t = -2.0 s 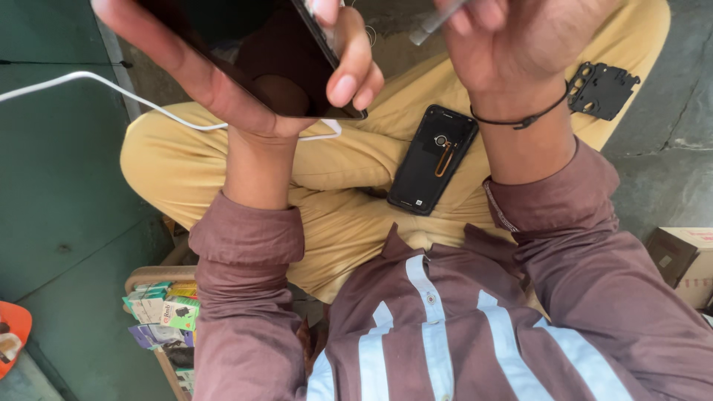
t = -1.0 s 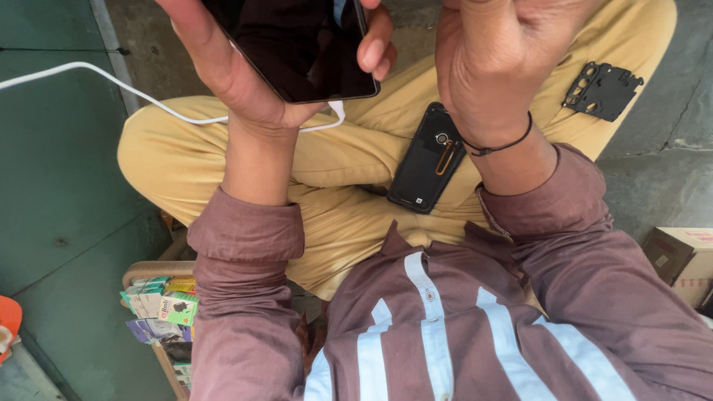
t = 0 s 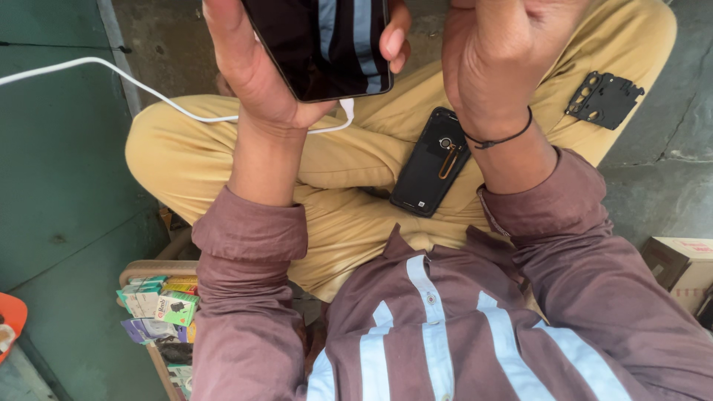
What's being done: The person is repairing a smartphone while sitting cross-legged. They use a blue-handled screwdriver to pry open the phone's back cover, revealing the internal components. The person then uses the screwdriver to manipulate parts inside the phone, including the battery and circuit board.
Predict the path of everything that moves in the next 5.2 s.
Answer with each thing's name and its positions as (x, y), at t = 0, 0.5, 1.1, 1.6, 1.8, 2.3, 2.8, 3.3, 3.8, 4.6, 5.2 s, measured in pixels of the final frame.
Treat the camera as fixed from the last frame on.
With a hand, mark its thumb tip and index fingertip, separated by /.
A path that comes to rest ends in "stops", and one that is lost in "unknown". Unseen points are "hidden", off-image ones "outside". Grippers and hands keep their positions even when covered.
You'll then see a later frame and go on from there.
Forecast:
black smartphone: (325, 39) (333, 39) (336, 37) (339, 38) (339, 38) (342, 35) (351, 30) (359, 28) stops
white charging cable: (156, 95) (153, 93) (151, 92) (151, 92) (151, 92) (148, 90) (139, 89) stops
left hand: outside/(351, 11) outside/(364, 1) outside/(361, 2) outside outside outside outside (281, 0)/outside outside (289, 5)/outside (289, 7)/outside
right hand: outside/(488, 21) outside/(469, 4) outside outside outside outside outside outside outside outside outside

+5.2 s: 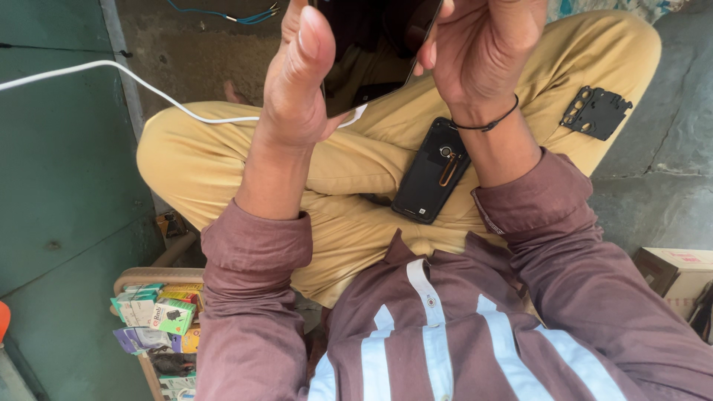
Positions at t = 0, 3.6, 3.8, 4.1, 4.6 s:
black smartphone: (374, 47) (363, 46) (342, 45) (329, 43) (330, 44)
white charging cable: (163, 97) (171, 111) (165, 115) stops
left hand: (307, 27)/outside outside outside outside/(319, 1) outside/(324, 6)

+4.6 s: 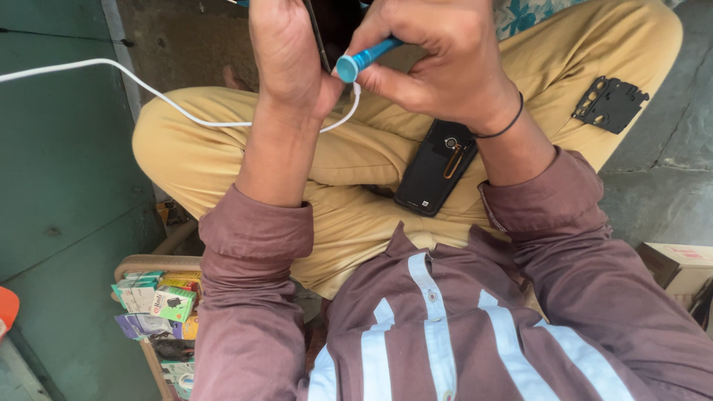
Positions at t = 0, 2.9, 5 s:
black smartphone: (334, 25) (424, 40) (415, 47)
white charging cable: (160, 96) (189, 92) (189, 88)
left hand: outside outside/(450, 28) outside/(443, 14)
right hand: (369, 66)/(368, 53) outside/(594, 3) (481, 0)/(486, 26)

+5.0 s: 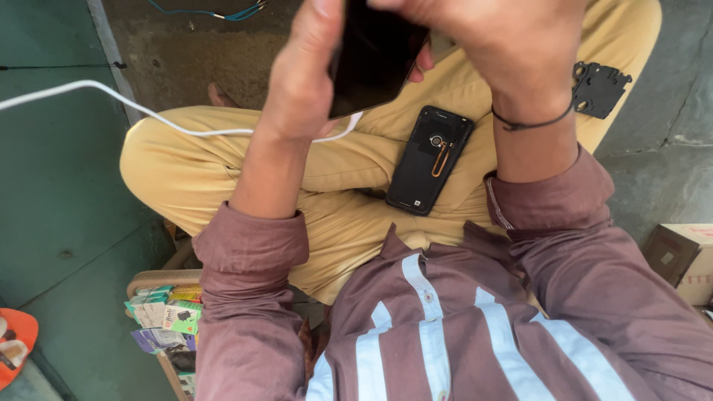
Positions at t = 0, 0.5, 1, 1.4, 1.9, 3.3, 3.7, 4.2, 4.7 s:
black smartphone: (377, 56) (352, 43) (339, 35) (323, 49) (332, 58) (292, 29) (284, 17) (293, 16) (288, 40)
blue-handled screwdriver: hidden hidden hidden hidden hidden hidden (379, 63) (390, 60) outside
white charging cable: (156, 116) (149, 123) (146, 125) (139, 116) (145, 118) (133, 121) (124, 113) stops
left hand: (317, 1)/(403, 20) outside outside outside/(354, 1) outside/(366, 20) outside outside outside outside

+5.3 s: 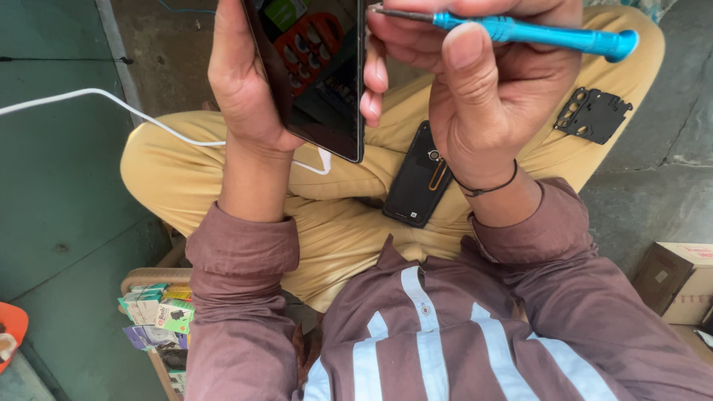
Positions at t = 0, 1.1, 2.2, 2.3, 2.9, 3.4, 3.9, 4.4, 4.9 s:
black smartphone: (314, 65) (332, 48) outside stops
blue-handled screwdriver: (513, 31) (527, 14) outside outside outside outside outside outside outside
white charging cable: (150, 119) (149, 118) (86, 122) (84, 119) (85, 119) (89, 123) stops
left hand: outside/(345, 34) outside/(367, 23) outside outside outside outside stops
right hand: (471, 37)/(467, 16) (478, 18)/(485, 1) outside outside outside outside outside outside outside

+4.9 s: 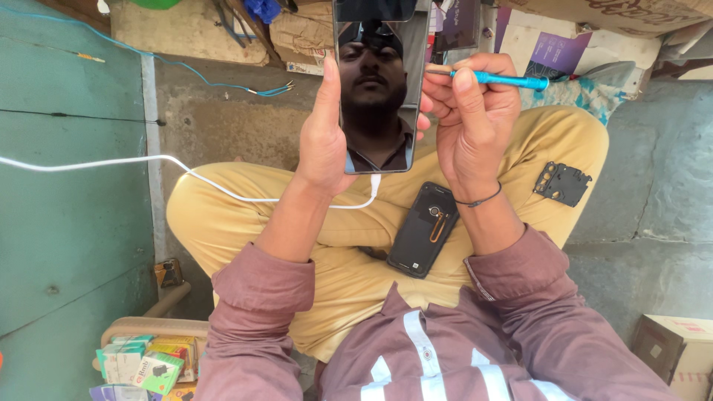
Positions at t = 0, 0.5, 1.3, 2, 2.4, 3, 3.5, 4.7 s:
blue-handled screwdriver: (490, 78) (490, 78) (483, 74) (478, 73) (478, 72) (477, 72) (476, 73) (474, 77)
left hand: (323, 60)/(408, 69) (323, 59)/(411, 72) (325, 56)/(408, 76) (324, 56)/(410, 76) (324, 56)/(408, 75) (324, 55)/(407, 74) (323, 56)/(407, 74) (397, 93)/(371, 39)
right hand: (464, 47)/(465, 43) (464, 45)/(465, 41) (457, 47)/(459, 43) (454, 47)/(453, 43) (453, 48)/(451, 44) (452, 49)/(449, 45) (452, 49)/(449, 44) (451, 71)/(432, 70)

